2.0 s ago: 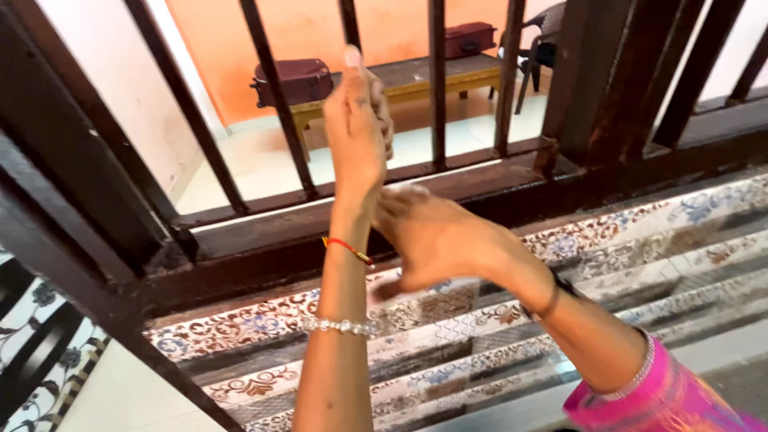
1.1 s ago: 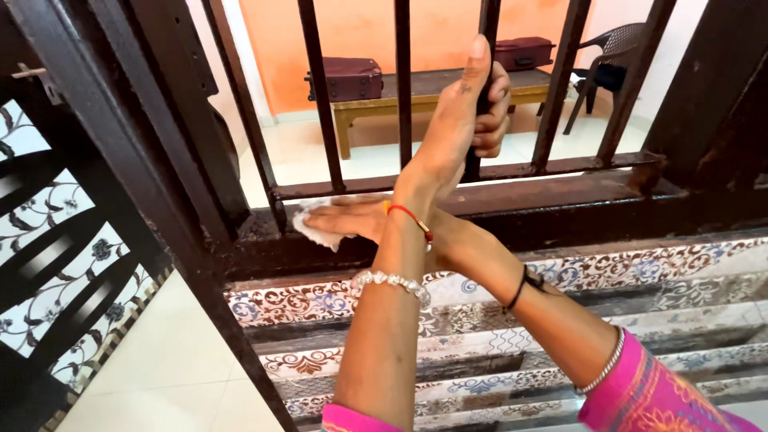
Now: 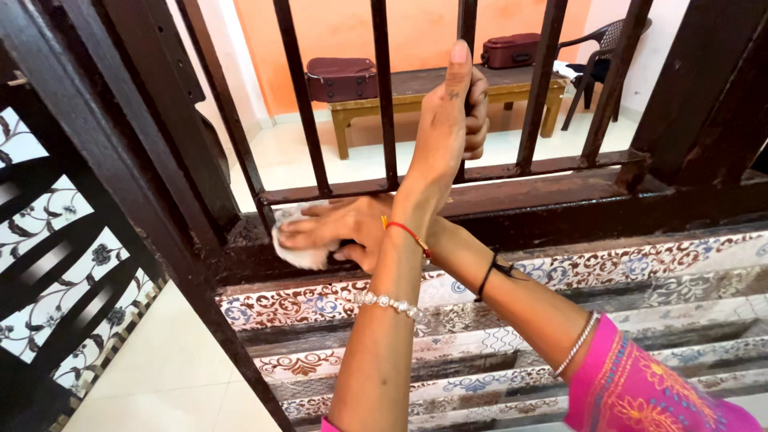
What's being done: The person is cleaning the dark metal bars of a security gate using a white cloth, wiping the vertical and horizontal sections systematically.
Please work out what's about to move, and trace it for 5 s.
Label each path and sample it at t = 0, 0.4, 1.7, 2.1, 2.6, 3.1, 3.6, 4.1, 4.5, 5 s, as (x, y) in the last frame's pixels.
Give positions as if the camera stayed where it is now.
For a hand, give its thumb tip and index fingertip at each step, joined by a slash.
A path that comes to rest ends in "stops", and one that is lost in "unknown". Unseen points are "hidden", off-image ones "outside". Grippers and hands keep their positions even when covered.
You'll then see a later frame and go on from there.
white cloth: (302, 241) (300, 237) (512, 194) (490, 201) (296, 230) (470, 198) (575, 191) (543, 192) (478, 204) (390, 200)
right hand: (361, 269)/(354, 205) (355, 267)/(350, 207) (486, 253)/(519, 188) (453, 288)/(478, 204) (295, 309)/(291, 218) (426, 262)/(453, 214) (540, 262)/(567, 179) (519, 262)/(540, 181) (466, 287)/(474, 187) (418, 268)/(430, 228)

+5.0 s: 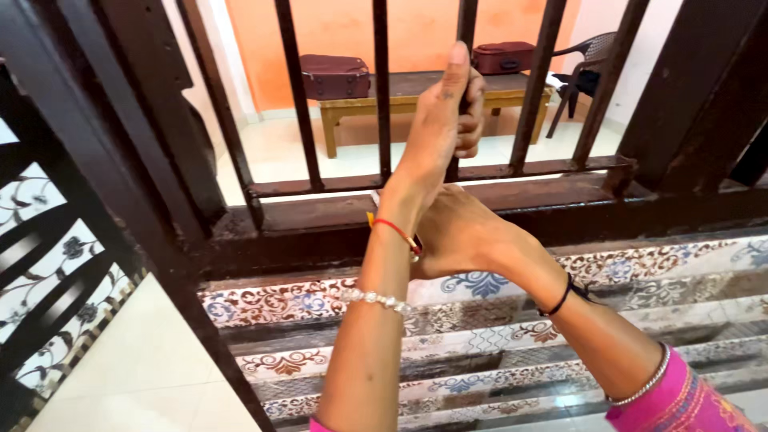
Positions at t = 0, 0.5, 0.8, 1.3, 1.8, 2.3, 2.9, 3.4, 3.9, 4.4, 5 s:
white cloth: (379, 199) (316, 216) (318, 229) (301, 218) (296, 223) (291, 224) (470, 191) (581, 192) (554, 195) (527, 207) (314, 223)
left hand: (454, 48)/(470, 105) (451, 55)/(466, 108) (459, 54)/(466, 110) (460, 53)/(467, 113) (468, 59)/(472, 118) (463, 62)/(474, 117) (453, 50)/(463, 107) stops
right hand: (406, 268)/(419, 229) (381, 268)/(357, 208) (398, 269)/(397, 244) (380, 244)/(375, 215) (386, 234)/(371, 200) (312, 266)/(272, 214) (427, 258)/(451, 205) (534, 265)/(568, 184) (516, 258)/(531, 183) (510, 270)/(524, 189) (344, 293)/(371, 210)

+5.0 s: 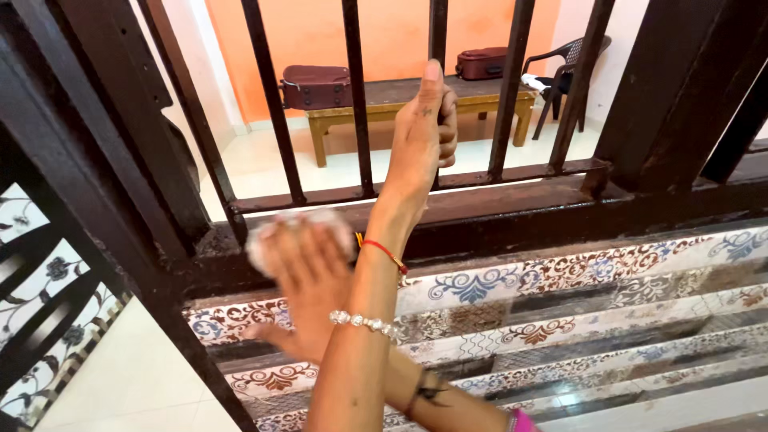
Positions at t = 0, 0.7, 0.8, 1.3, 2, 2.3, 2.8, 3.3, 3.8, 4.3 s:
white cloth: (298, 238) (607, 208) (648, 204) (466, 245) (130, 276) (206, 276) (293, 248) (328, 226) (554, 195) (292, 236)
right hand: (331, 306)/(354, 222) (560, 280)/(594, 206) (586, 268)/(635, 203) (434, 336)/(444, 251) (159, 373)/(117, 295) (230, 366)/(193, 294) (243, 340)/(277, 250) (270, 296)/(321, 233) (489, 237)/(533, 186) (260, 332)/(269, 236)

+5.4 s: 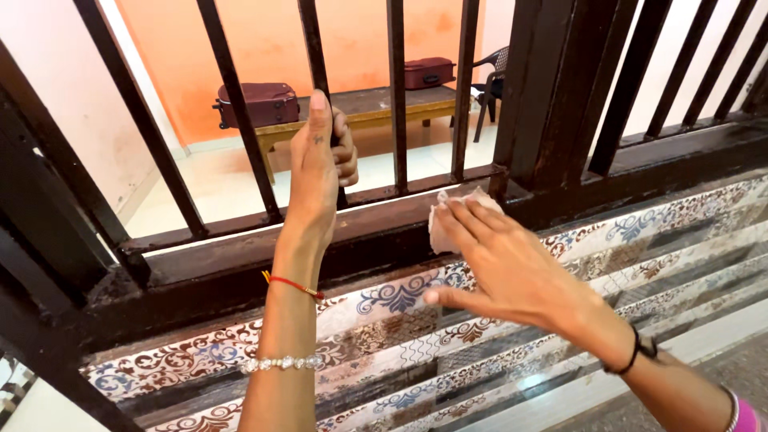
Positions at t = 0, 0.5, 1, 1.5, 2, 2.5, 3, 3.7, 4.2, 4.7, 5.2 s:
white cloth: (462, 216) (463, 216) (432, 225) (319, 253) (299, 261) (508, 172) (457, 88) (464, 49) (468, 19) (514, 34) (391, 117)
right hand: (428, 290)/(441, 202) (432, 303)/(441, 206) (408, 314)/(413, 212) (279, 339)/(292, 250) (283, 319)/(287, 246) (517, 165)/(509, 157) (454, 82)/(454, 92) (465, 47)/(461, 65) outside/(470, 30) (524, 29)/(504, 39) (383, 138)/(399, 138)

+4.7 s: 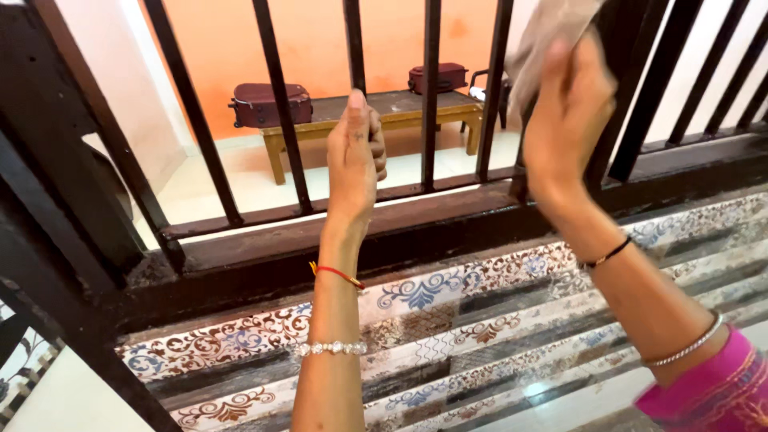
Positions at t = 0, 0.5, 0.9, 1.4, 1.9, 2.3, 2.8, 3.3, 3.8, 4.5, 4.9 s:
white cloth: (550, 42) (422, 119) (418, 17) (421, 132) (422, 85) (443, 9) (343, 163) (391, 184) (379, 92) (330, 162) (262, 54)
left hand: (348, 96)/(368, 140) (347, 101)/(370, 144) (349, 98)/(371, 142) (348, 101)/(371, 142) (357, 106)/(379, 143) (373, 228)/(357, 187) (325, 192)/(314, 162) (372, 189)/(362, 169) (382, 106)/(371, 87) (315, 176)/(318, 166) (271, 107)/(272, 88)
right hand: (561, 38)/(538, 47) (414, 139)/(428, 140) outside/(416, 13) (423, 130)/(410, 128) (425, 92)/(417, 99) (458, 45)/(445, 17) (364, 198)/(338, 162) (433, 228)/(419, 199) (415, 199)/(404, 165) (424, 195)/(404, 165) (419, 191)/(400, 158)

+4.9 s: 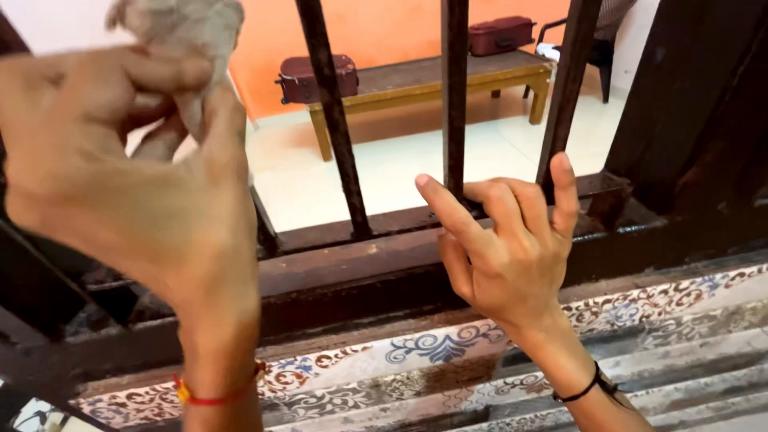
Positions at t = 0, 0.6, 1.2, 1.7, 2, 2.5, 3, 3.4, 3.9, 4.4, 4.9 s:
white cloth: (182, 36) (24, 59) (185, 255) outside (90, 236) outside (23, 287) outside outside (34, 327) outside
left hand: (213, 117)/(205, 89) (110, 130)/(90, 112) (184, 243)/(162, 253) outside (98, 224)/(96, 225) outside outside/(9, 287) outside (78, 349)/outside (117, 353)/outside (29, 246)/outside
right hand: (454, 220)/(425, 176) (455, 221)/(428, 185) (461, 226)/(431, 190) (457, 219)/(427, 186) (456, 222)/(427, 187) (460, 220)/(426, 188) (463, 223)/(431, 191) (463, 220)/(434, 190) (466, 221)/(440, 195) (475, 226)/(445, 198) (480, 225)/(450, 196)

